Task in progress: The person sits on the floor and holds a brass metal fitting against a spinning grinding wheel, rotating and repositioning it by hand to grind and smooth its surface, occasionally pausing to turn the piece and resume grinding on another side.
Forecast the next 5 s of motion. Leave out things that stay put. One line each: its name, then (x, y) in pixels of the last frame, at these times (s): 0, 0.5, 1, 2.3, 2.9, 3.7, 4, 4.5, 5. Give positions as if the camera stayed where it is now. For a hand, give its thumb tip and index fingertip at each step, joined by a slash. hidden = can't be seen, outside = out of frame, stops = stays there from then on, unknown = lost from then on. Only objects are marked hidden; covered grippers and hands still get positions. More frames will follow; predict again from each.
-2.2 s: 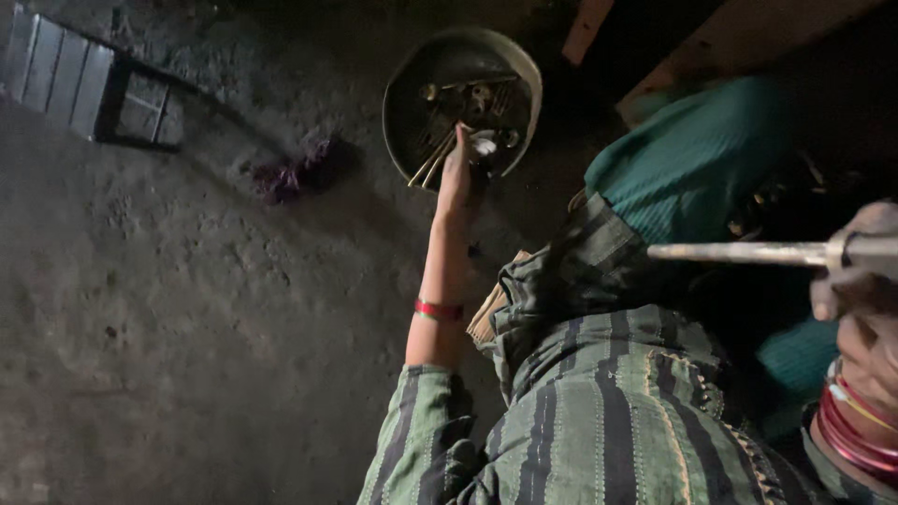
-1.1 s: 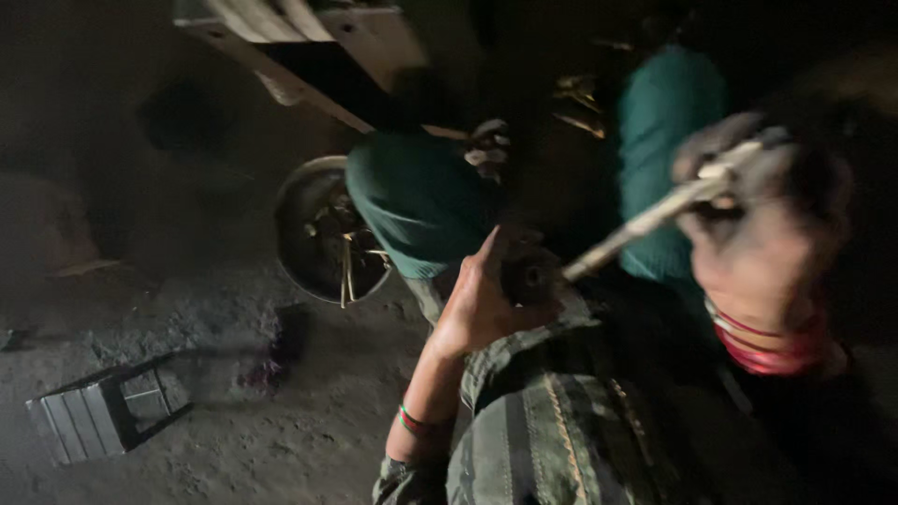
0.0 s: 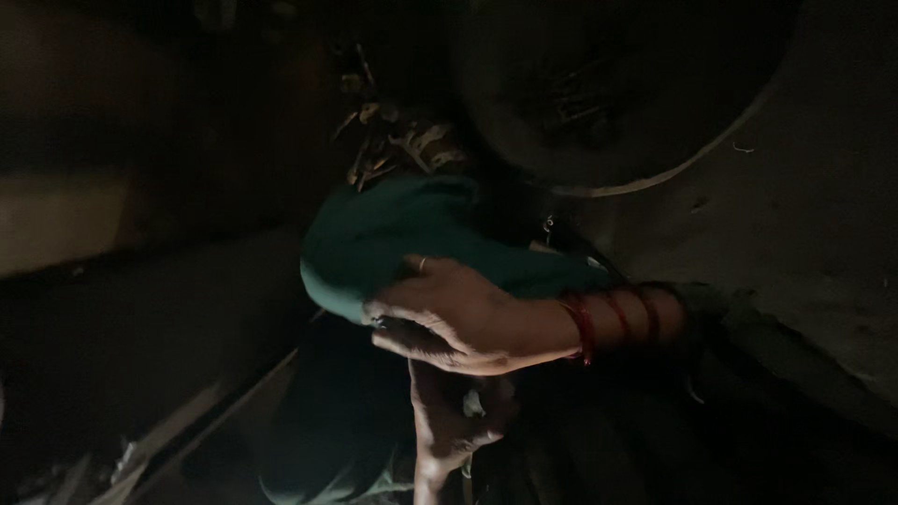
metal rod fitting with hex collar: hidden hidden (437, 305) (457, 308) (426, 378) (434, 365) (401, 367) (381, 390) (343, 370)
round gray domed metal piece: hidden hidden hidden (521, 283) (448, 396) (450, 356) (420, 348) (401, 375) (367, 358)
left hand: (510, 403)/(447, 323) (475, 306)/(440, 264) (403, 296)/(403, 271) (394, 333)/(413, 326) (395, 391)/(409, 363) (407, 373)/(408, 353) (390, 376)/(379, 363) (398, 406)/(355, 400) (355, 389)/(286, 409)
right hand: (391, 342)/(376, 312) (450, 275)/(428, 261) (543, 27)/outside (545, 299)/(533, 265) (465, 408)/(443, 373) (456, 374)/(433, 355) (452, 368)/(409, 361) (439, 351)/(424, 339) (406, 339)/(375, 319)

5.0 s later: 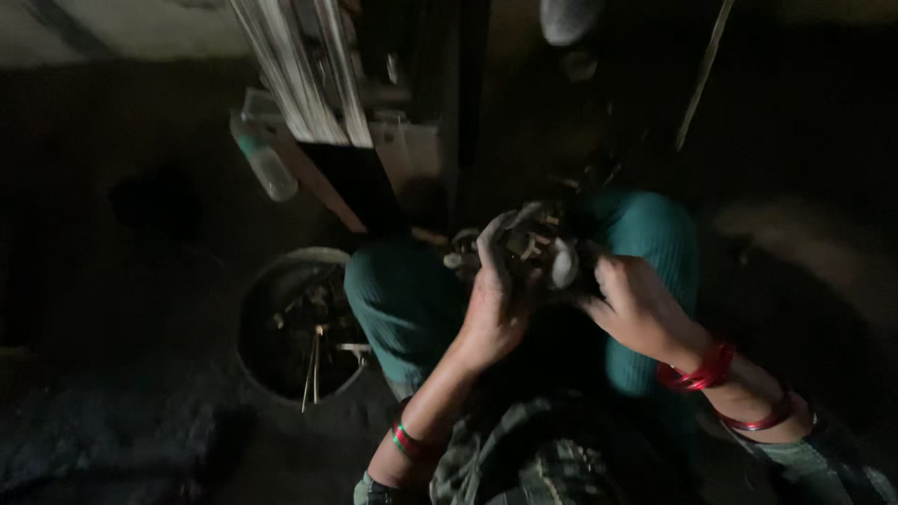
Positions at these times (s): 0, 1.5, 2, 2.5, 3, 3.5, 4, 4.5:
metal rod fitting with hex collar: (530, 250) (554, 67) (542, 68) (542, 90) (534, 71) (538, 34) (534, 48) (537, 36)
round gray domed metal piece: (564, 264) (593, 65) (579, 80) (566, 102) (570, 93) (569, 69) (570, 80) (571, 70)
left hand: (539, 267)/(507, 209) (550, 86)/(519, 64) (527, 84)/(518, 40) (522, 115)/(524, 88) (510, 78)/(497, 35) (525, 56)/(508, 3) (510, 58)/(501, 13) (520, 54)/(506, 5)
right hand: (572, 294)/(581, 255) (576, 93)/(608, 74) (545, 106)/(591, 83) (536, 127)/(583, 74) (539, 118)/(595, 59) (537, 94)/(592, 33) (543, 113)/(607, 45) (541, 100)/(603, 29)

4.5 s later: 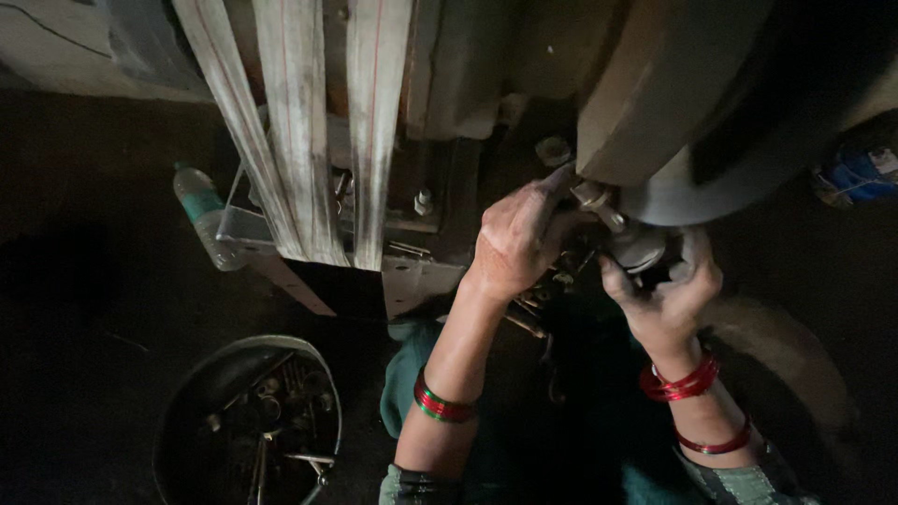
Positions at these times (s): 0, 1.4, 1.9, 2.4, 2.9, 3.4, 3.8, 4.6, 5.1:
metal rod fitting with hex collar: (598, 203) (587, 215) (595, 236) (602, 220) (612, 229) (609, 219) (612, 210) (626, 204) (602, 200)
round gray domed metal piece: (636, 245) (633, 251) (652, 254) (658, 235) (671, 237) (669, 235) (670, 231) (674, 245) (651, 244)
left hand: (572, 213)/(568, 169) (565, 219)/(555, 173) (570, 245)/(559, 213) (572, 233)/(566, 206) (565, 245)/(570, 217) (568, 233)/(571, 203) (575, 230)/(580, 199) (579, 227)/(589, 173) (565, 219)/(565, 159)
right hand: (598, 272)/(675, 210) (600, 280)/(655, 216) (620, 286)/(716, 238) (640, 256)/(657, 201) (646, 257)/(666, 205) (656, 262)/(669, 216) (648, 250)/(691, 193) (622, 267)/(750, 227) (618, 277)/(674, 216)

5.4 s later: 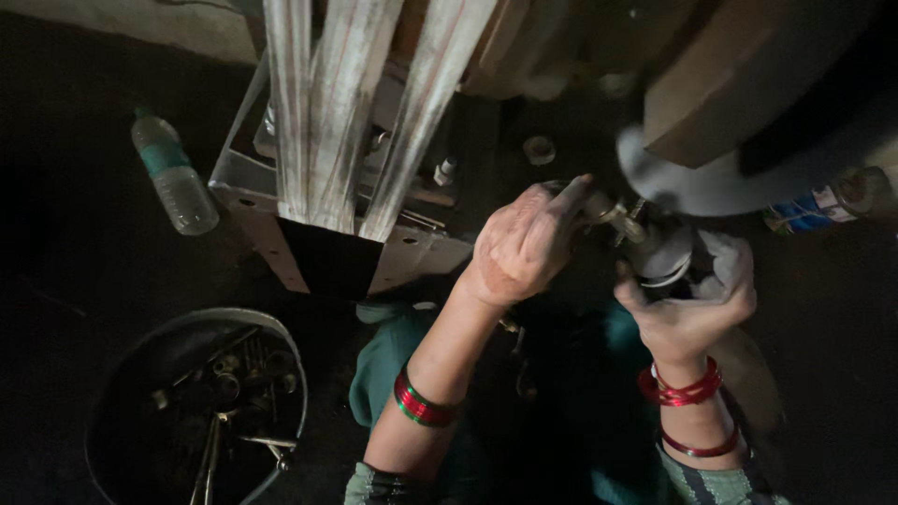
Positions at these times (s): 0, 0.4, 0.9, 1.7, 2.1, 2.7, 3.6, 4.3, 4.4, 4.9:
metal rod fitting with hex collar: (613, 215) (611, 211) (617, 213) (640, 245) (729, 392) (706, 314) (675, 266) (661, 235) (654, 230) (640, 250)
round gray domed metal piece: (661, 252) (658, 239) (669, 234) (699, 261) (660, 338) (639, 302) (600, 257) (591, 217) (588, 212) (580, 227)
left hand: (566, 220)/(579, 177) (561, 219)/(575, 180) (580, 231)/(586, 195) (613, 269)/(591, 248) (647, 369)/(648, 277) (652, 337)/(614, 297) (605, 281)/(580, 235) (599, 244)/(585, 193) (597, 238)/(588, 193) (575, 258)/(572, 183)
right hand: (615, 285)/(734, 243) (620, 262)/(696, 200) (648, 265)/(716, 212) (653, 293)/(758, 250) (636, 356)/(657, 305) (635, 328)/(635, 292) (689, 289)/(720, 255) (678, 256)/(705, 236) (670, 248)/(693, 234) (654, 280)/(686, 262)

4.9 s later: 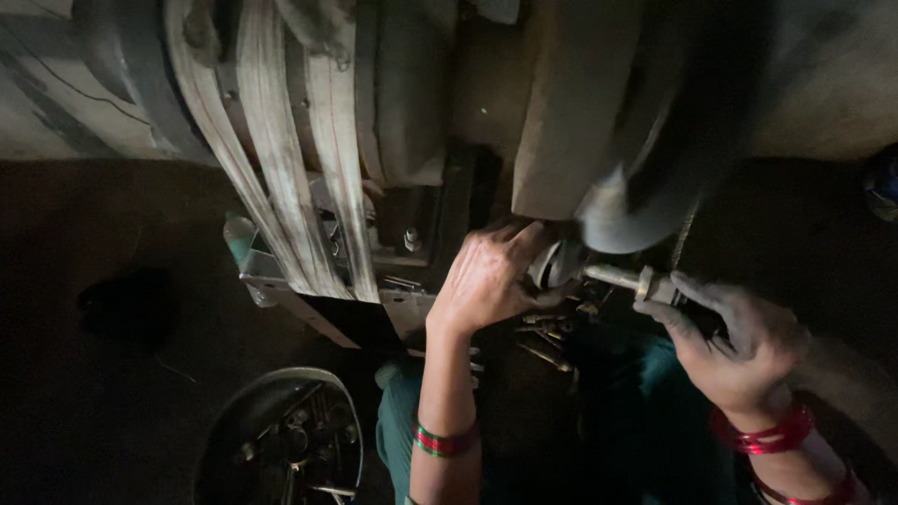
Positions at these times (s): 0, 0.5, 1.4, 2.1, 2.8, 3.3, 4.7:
metal rod fitting with hex collar: (629, 281) (626, 268) (623, 264) (620, 274) (611, 283) (611, 268) (623, 274)
round gray domed metal piece: (558, 265) (559, 253) (552, 249) (554, 258) (558, 246) (556, 238) (563, 243)
left hand: (560, 296)/(542, 223) (562, 280)/(552, 221) (551, 269)/(529, 215) (542, 287)/(537, 223) (543, 278)/(539, 234) (538, 276)/(550, 211) (544, 284)/(545, 215)
right hand: (655, 309)/(686, 287) (651, 298)/(686, 277) (648, 289)/(730, 271) (646, 301)/(683, 280) (628, 325)/(684, 300) (627, 308)/(693, 282) (643, 316)/(738, 296)

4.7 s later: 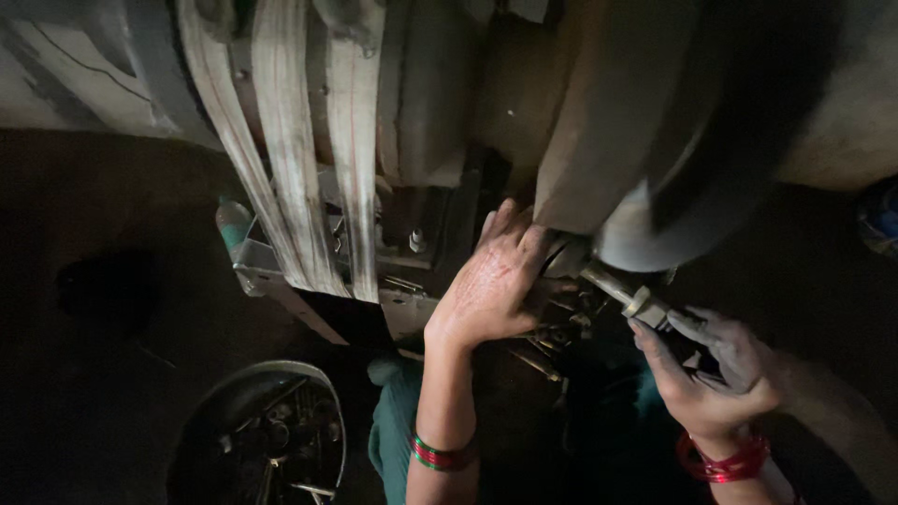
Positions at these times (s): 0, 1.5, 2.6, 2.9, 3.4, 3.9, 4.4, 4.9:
metal rod fitting with hex collar: (623, 293) (630, 314) (623, 290) (626, 292) (641, 337) (629, 305) (621, 310) (622, 334)
round gray domed metal piece: (564, 257) (571, 263) (563, 251) (561, 253) (566, 286) (565, 265) (561, 271) (564, 281)
left hand: (542, 297)/(548, 226) (565, 300)/(564, 211) (567, 278)/(566, 195) (560, 279)/(541, 208) (571, 290)/(547, 261) (576, 282)/(549, 245) (564, 296)/(550, 255) (562, 310)/(555, 252)
right hand: (640, 336)/(739, 324) (644, 358)/(761, 351) (643, 334)/(750, 327) (645, 332)/(718, 309) (656, 363)/(664, 362) (666, 337)/(705, 338) (652, 357)/(708, 329) (654, 383)/(698, 379)

